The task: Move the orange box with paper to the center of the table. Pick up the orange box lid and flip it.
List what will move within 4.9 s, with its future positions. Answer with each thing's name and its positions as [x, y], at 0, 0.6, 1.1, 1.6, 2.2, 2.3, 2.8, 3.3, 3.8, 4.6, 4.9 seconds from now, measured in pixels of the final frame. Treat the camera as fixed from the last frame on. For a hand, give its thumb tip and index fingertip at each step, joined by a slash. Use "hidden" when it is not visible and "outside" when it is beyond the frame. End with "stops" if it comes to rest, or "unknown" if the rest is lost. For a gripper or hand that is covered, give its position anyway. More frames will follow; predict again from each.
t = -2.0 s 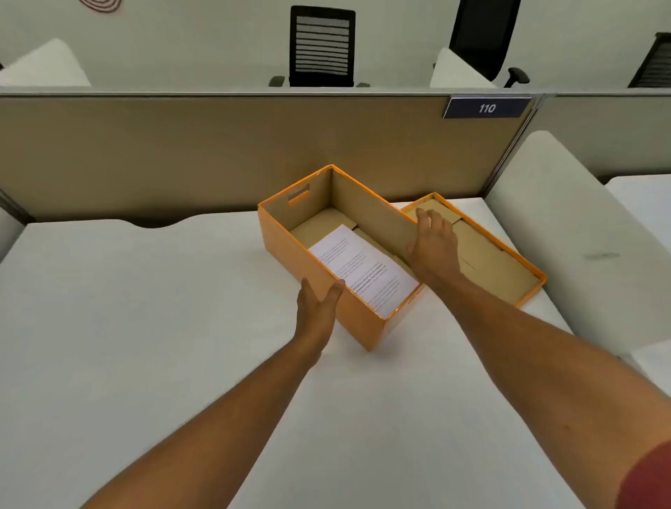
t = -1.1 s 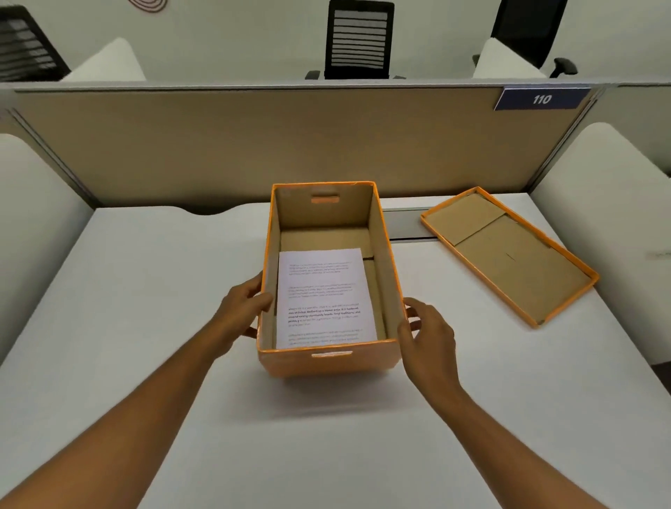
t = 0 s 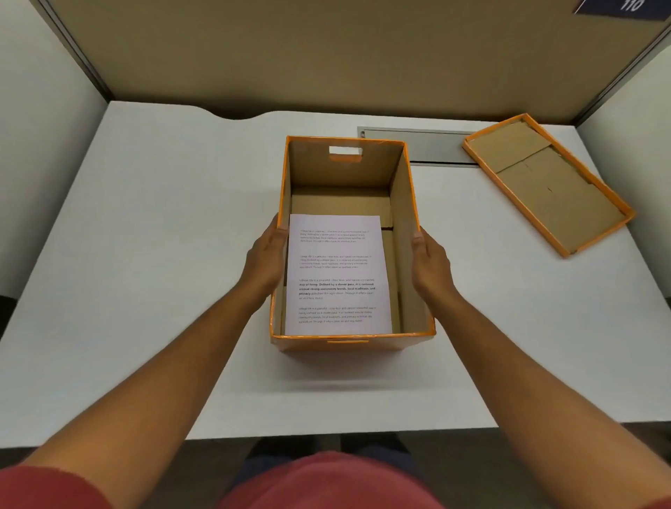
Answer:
orange box with paper inside: [349, 247] [343, 272] [340, 277] [339, 283] [334, 285] stops
orange box lid: [547, 184] [547, 184] [547, 184] [547, 184] [547, 184] [547, 184] [530, 221] [503, 252] [498, 284] [514, 254] [492, 252]
left hand: [283, 222]/[282, 215] [271, 254]/[269, 243] [267, 261]/[267, 250] [279, 261]/[255, 239] [503, 256]/[496, 213] [513, 262]/[502, 220] [503, 269]/[484, 241] [503, 284]/[492, 260] [506, 315]/[493, 287] [616, 244]/[574, 210] unknown
right hand: [418, 231]/[416, 227] [413, 263]/[414, 255] [411, 269]/[413, 260] [412, 268]/[413, 259] [526, 239]/[529, 227] [543, 235]/[549, 226] [514, 296]/[514, 275] [523, 281]/[519, 258] [554, 280]/[569, 260] [638, 205]/[605, 196] [536, 255]/[523, 248]

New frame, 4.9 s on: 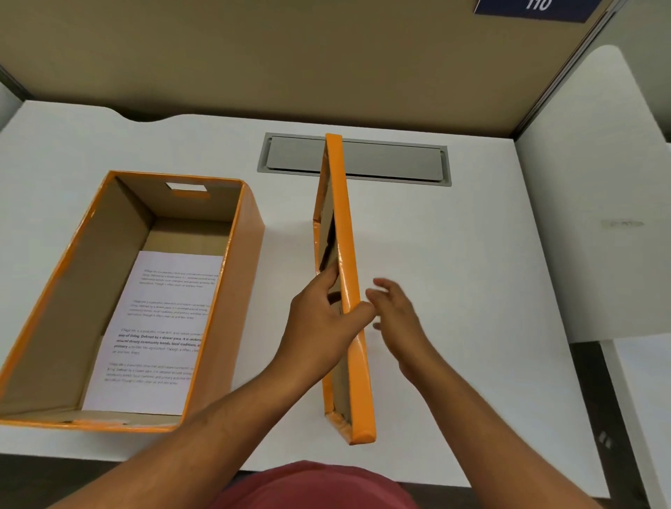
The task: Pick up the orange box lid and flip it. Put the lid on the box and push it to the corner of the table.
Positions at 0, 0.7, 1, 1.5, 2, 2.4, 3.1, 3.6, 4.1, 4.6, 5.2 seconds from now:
orange box with paper inside: [144, 298] [144, 298] [144, 298] [144, 298] [144, 298] [144, 298] [144, 298] [144, 298] [144, 298] [144, 298] [134, 321]
orange box lid: [329, 280] [294, 272] [195, 273] [176, 293] [181, 282] [182, 295] [157, 290] [187, 290] [215, 296] [187, 294] [171, 296]
right hand: [370, 287]/[372, 276] [348, 273]/[350, 269] [233, 265]/[261, 245] [185, 282]/[215, 261] [188, 273]/[211, 257] [189, 296]/[222, 278] [140, 369]/[200, 330] [168, 268]/[207, 231] [176, 215]/[209, 191] [163, 291]/[223, 258] [113, 317]/[209, 281]

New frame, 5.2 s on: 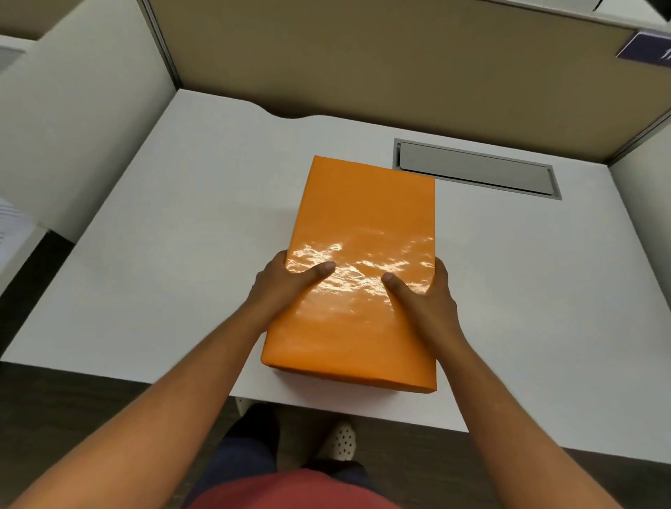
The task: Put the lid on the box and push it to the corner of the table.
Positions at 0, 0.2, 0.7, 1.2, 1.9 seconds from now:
orange box with paper inside: [359, 283] [335, 271] [182, 180] [158, 168] [164, 123]
orange box lid: [362, 269] [335, 255] [175, 155] [149, 143] [154, 98]
left hand: [335, 257]/[311, 251] [304, 240]/[288, 238] [137, 142]/[139, 149] [112, 133]/[88, 119] [134, 112]/[129, 95]
right hand: [388, 272]/[432, 254] [358, 255]/[402, 238] [190, 157]/[246, 151] [164, 141]/[227, 132] [144, 130]/[173, 112]

